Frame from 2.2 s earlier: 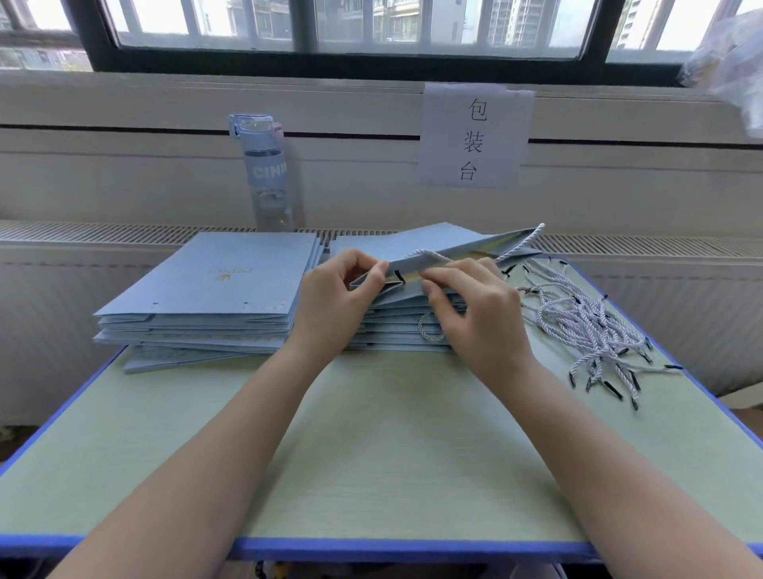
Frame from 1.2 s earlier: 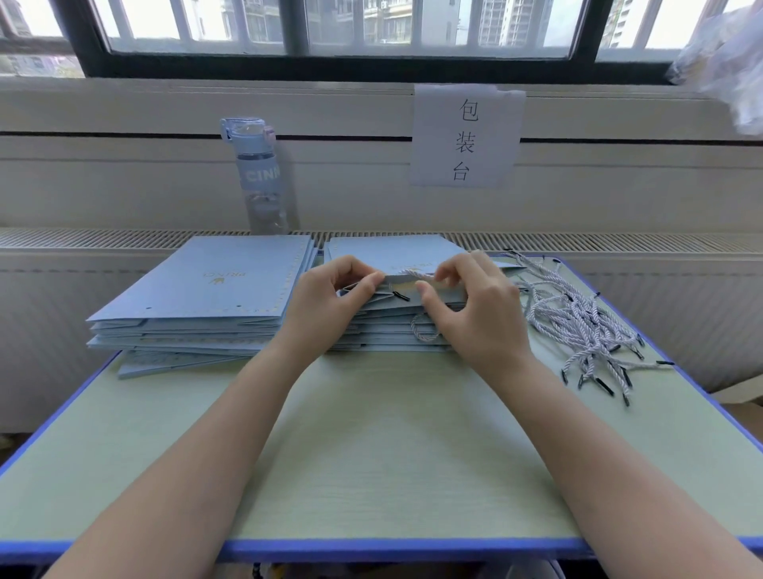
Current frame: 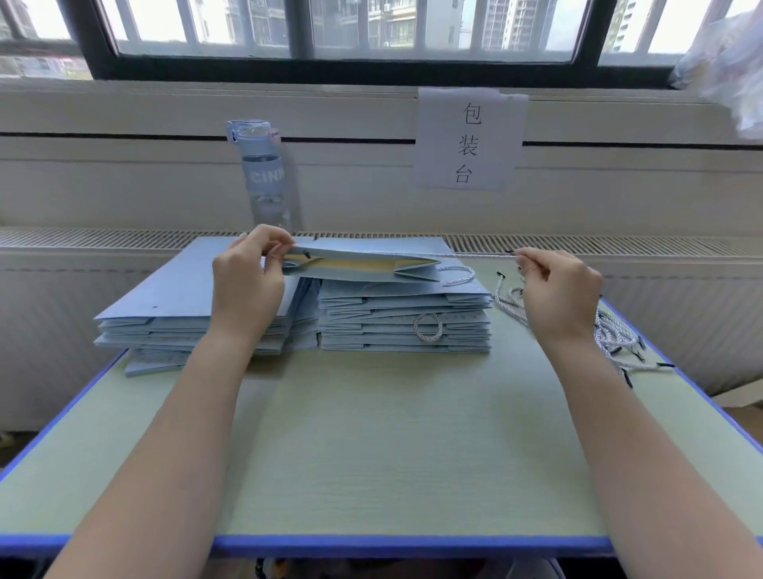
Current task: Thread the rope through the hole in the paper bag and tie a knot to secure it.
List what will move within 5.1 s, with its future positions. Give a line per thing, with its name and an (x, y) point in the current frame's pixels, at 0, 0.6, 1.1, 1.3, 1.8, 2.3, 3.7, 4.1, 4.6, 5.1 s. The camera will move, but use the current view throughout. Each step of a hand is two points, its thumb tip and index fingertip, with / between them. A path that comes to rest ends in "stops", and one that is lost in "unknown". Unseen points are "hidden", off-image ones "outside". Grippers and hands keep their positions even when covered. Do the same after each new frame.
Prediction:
light blue paper bag: (358, 258) (365, 266) (365, 266) (365, 266) (365, 266) (365, 268) (378, 271) (378, 266) (378, 264) (383, 259)
white twisted rope with black tips: (515, 253) (399, 274) (396, 267) (385, 265) (396, 264) (396, 272) (398, 288) (401, 269) (385, 261) (395, 242)
left hand: (276, 246)/(288, 246) (378, 269)/(382, 256) (380, 258)/(384, 248) (371, 254)/(379, 247) (374, 272)/(386, 265) (388, 307)/(393, 307) (415, 308)/(417, 311) (408, 286)/(398, 288) (396, 279)/(389, 282) (393, 274)/(391, 273)
right hand: (523, 255)/(519, 250) (456, 270)/(440, 248) (442, 278)/(432, 263) (428, 297)/(422, 290) (453, 268)/(455, 270) (445, 270)/(453, 275) (429, 300)/(427, 295) (435, 280)/(422, 291) (424, 291)/(411, 280) (443, 270)/(434, 276)

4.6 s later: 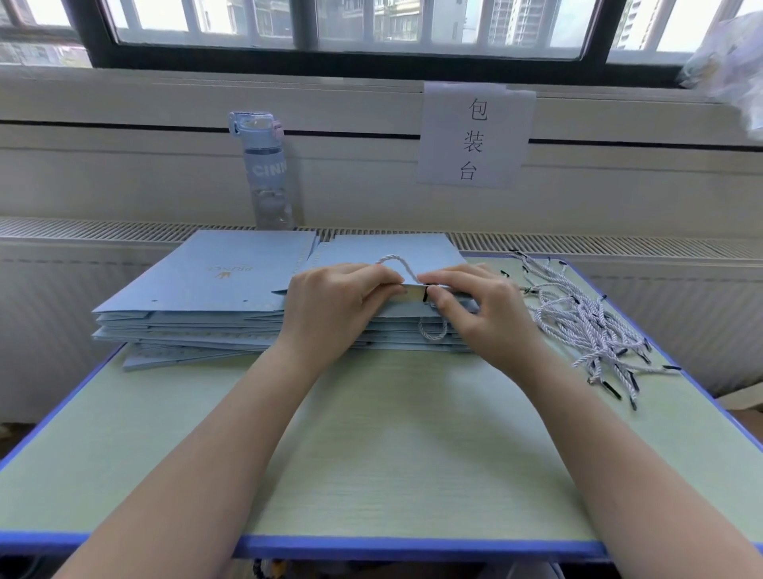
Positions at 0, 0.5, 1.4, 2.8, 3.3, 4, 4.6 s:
light blue paper bag: (384, 260) (389, 255) (391, 259) (395, 261) (391, 258) (406, 262) (417, 245)
white twisted rope with black tips: (393, 258) (403, 238) (406, 257) (422, 266) (422, 266) (422, 266) (444, 255)
left hand: (402, 276)/(395, 279) (398, 272)/(396, 270) (404, 291)/(400, 279) (400, 288)/(398, 290) (375, 287)/(384, 277) (369, 288)/(369, 268) (383, 273)/(377, 228)
right hand: (430, 289)/(416, 278) (449, 268)/(440, 274) (442, 278)/(431, 269) (455, 265)/(454, 246) (435, 295)/(430, 282) (474, 302)/(468, 261) (487, 283)/(461, 248)

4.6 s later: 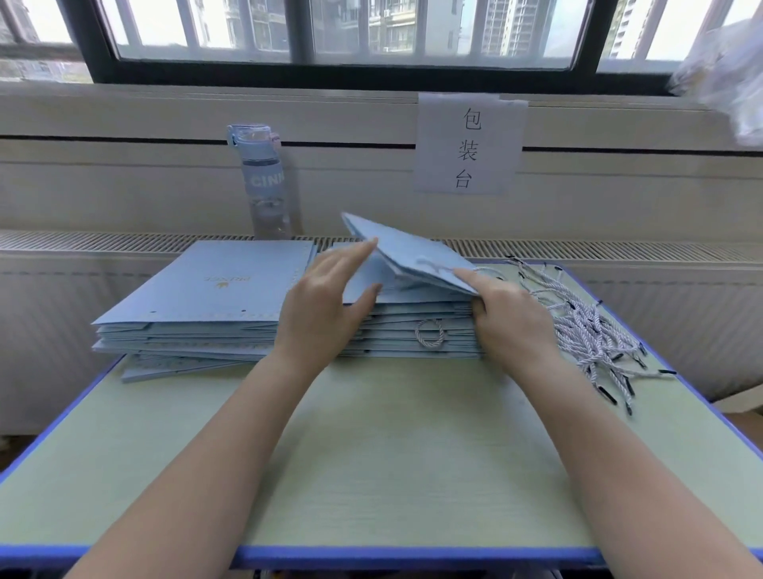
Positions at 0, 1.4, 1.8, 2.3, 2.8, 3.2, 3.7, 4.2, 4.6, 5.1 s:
light blue paper bag: (411, 254) (530, 185) (531, 195) (537, 197) (490, 202) (431, 252) (396, 269) (415, 276) (415, 275) (409, 271)
light blue paper bag: (387, 286) (400, 268) (351, 182) (401, 278) (385, 278) hidden hidden hidden hidden hidden
white twisted rope with black tips: hidden hidden hidden hidden hidden hidden hidden hidden (516, 313) (485, 266)
left hand: (378, 282)/(372, 238) (361, 296)/(359, 290) (295, 235)/(307, 246) (353, 294)/(349, 292) (405, 309)/(388, 266) (443, 337)/(438, 287) (363, 293)/(392, 275) (392, 318)/(395, 289) (380, 306)/(382, 289) (402, 302)/(393, 272)
right hand: (482, 290)/(455, 256) (563, 236)/(560, 239) (562, 240)/(559, 240) (563, 241)/(557, 246) (526, 238)/(520, 229) (468, 253)/(466, 239) (440, 292)/(426, 278) (427, 308)/(426, 303) (526, 333)/(514, 335) (491, 260)/(486, 256)

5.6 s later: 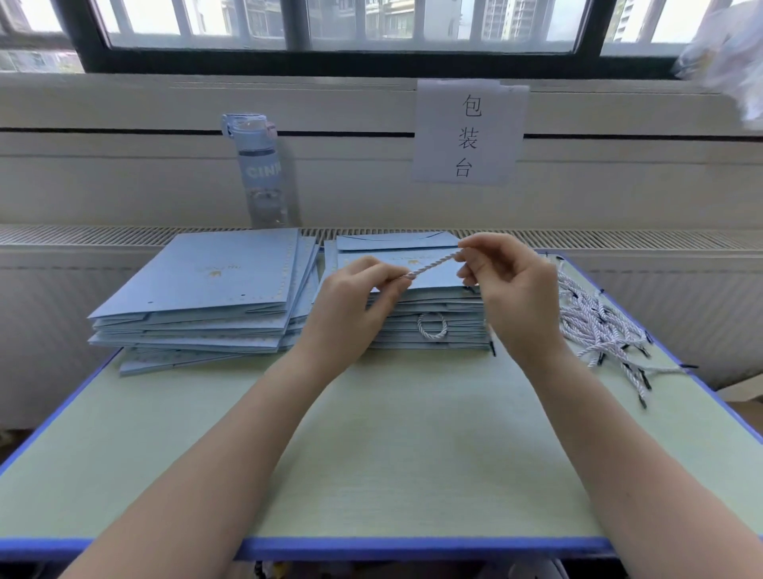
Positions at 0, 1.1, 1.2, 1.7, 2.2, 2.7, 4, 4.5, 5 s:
light blue paper bag: (405, 260) (405, 260) (405, 260) (426, 274) (430, 275) (429, 272) (438, 260) (435, 256) (430, 258)
white twisted rope with black tips: (451, 257) (423, 283) (441, 273) (436, 283) (428, 304) (429, 298) (441, 273) (438, 278) (434, 276)
left hand: (403, 278)/(407, 274) (412, 281)/(403, 280) (410, 281)/(396, 275) (410, 335)/(394, 302) (409, 328)/(403, 313) (409, 302)/(391, 319) (403, 291)/(400, 270) (396, 297)/(413, 272) (398, 282)/(406, 283)
right hand: (466, 252)/(458, 243) (423, 280)/(418, 277) (432, 274)/(430, 274) (437, 286)/(433, 287) (425, 302)/(417, 307) (425, 296)/(409, 289) (423, 299)/(413, 291) (420, 296)/(410, 288) (423, 298)/(421, 301)

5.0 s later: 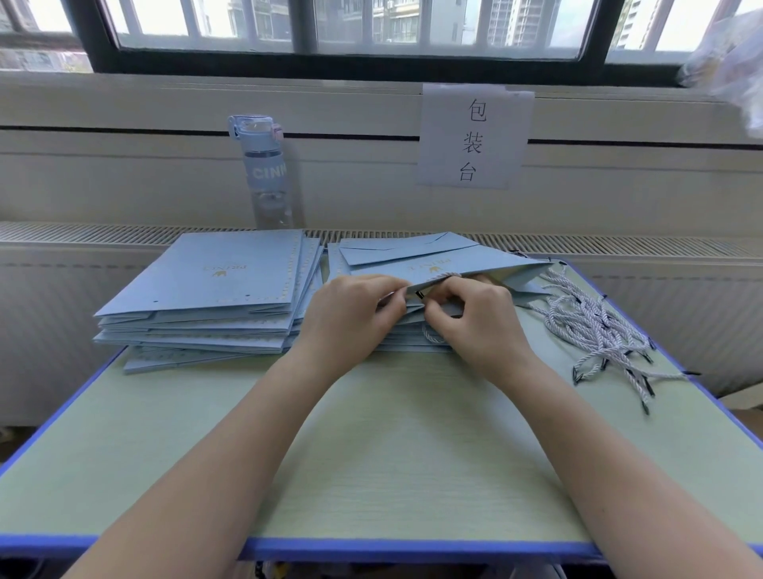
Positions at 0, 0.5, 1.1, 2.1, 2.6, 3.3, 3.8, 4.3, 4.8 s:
light blue paper bag: (435, 261) (416, 258) (407, 260) (386, 263) (386, 263) (386, 263) (385, 264) (387, 265) (392, 279)
white twisted rope with black tips: (439, 279) (424, 267) (439, 267) (412, 266) (409, 277) (372, 264) (399, 268) (399, 273) (408, 290)
left hand: (403, 285)/(410, 285) (376, 269)/(384, 264) (357, 263)/(365, 262) (381, 253)/(385, 253) (399, 268)/(407, 258) (335, 243)/(339, 239) (390, 302)/(387, 281) (386, 290)/(384, 293) (412, 322)/(409, 320)
right hand: (428, 301)/(425, 304) (452, 288)/(439, 278) (502, 281)/(480, 261) (448, 270)/(445, 264) (410, 295)/(402, 290) (426, 308)/(412, 302) (445, 273)/(455, 276) (442, 279)/(441, 279) (441, 303)/(436, 301)

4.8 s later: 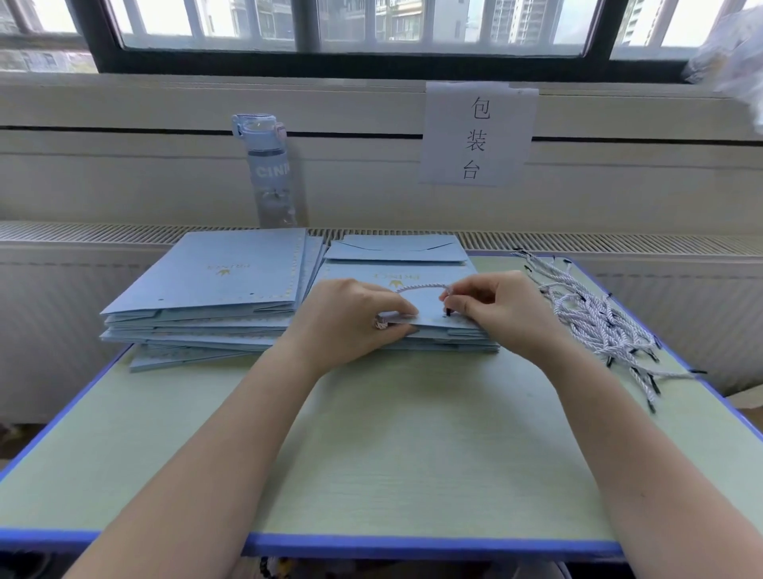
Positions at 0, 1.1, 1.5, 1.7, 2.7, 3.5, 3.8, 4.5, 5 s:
light blue paper bag: (396, 277) (389, 264) (385, 264) (384, 265) (394, 273) (403, 272) (400, 271) (252, 204) (263, 262)
white twisted rope with black tips: (411, 288) (418, 277) (433, 297) (426, 301) (418, 303) (451, 282) (453, 283) (260, 195) (298, 259)
left hand: (416, 320)/(413, 318) (402, 271)/(391, 278) (428, 293)/(430, 291) (429, 297)/(428, 294) (405, 300)/(400, 300) (418, 327)/(408, 301) (409, 307)/(411, 304) (241, 215)/(260, 206) (284, 291)/(290, 276)
right hand: (445, 301)/(440, 299) (440, 292)/(426, 287) (438, 283)/(434, 283) (433, 288)/(432, 286) (444, 308)/(433, 314) (491, 260)/(486, 256) (498, 264)/(491, 261) (407, 307)/(394, 283) (423, 311)/(405, 300)

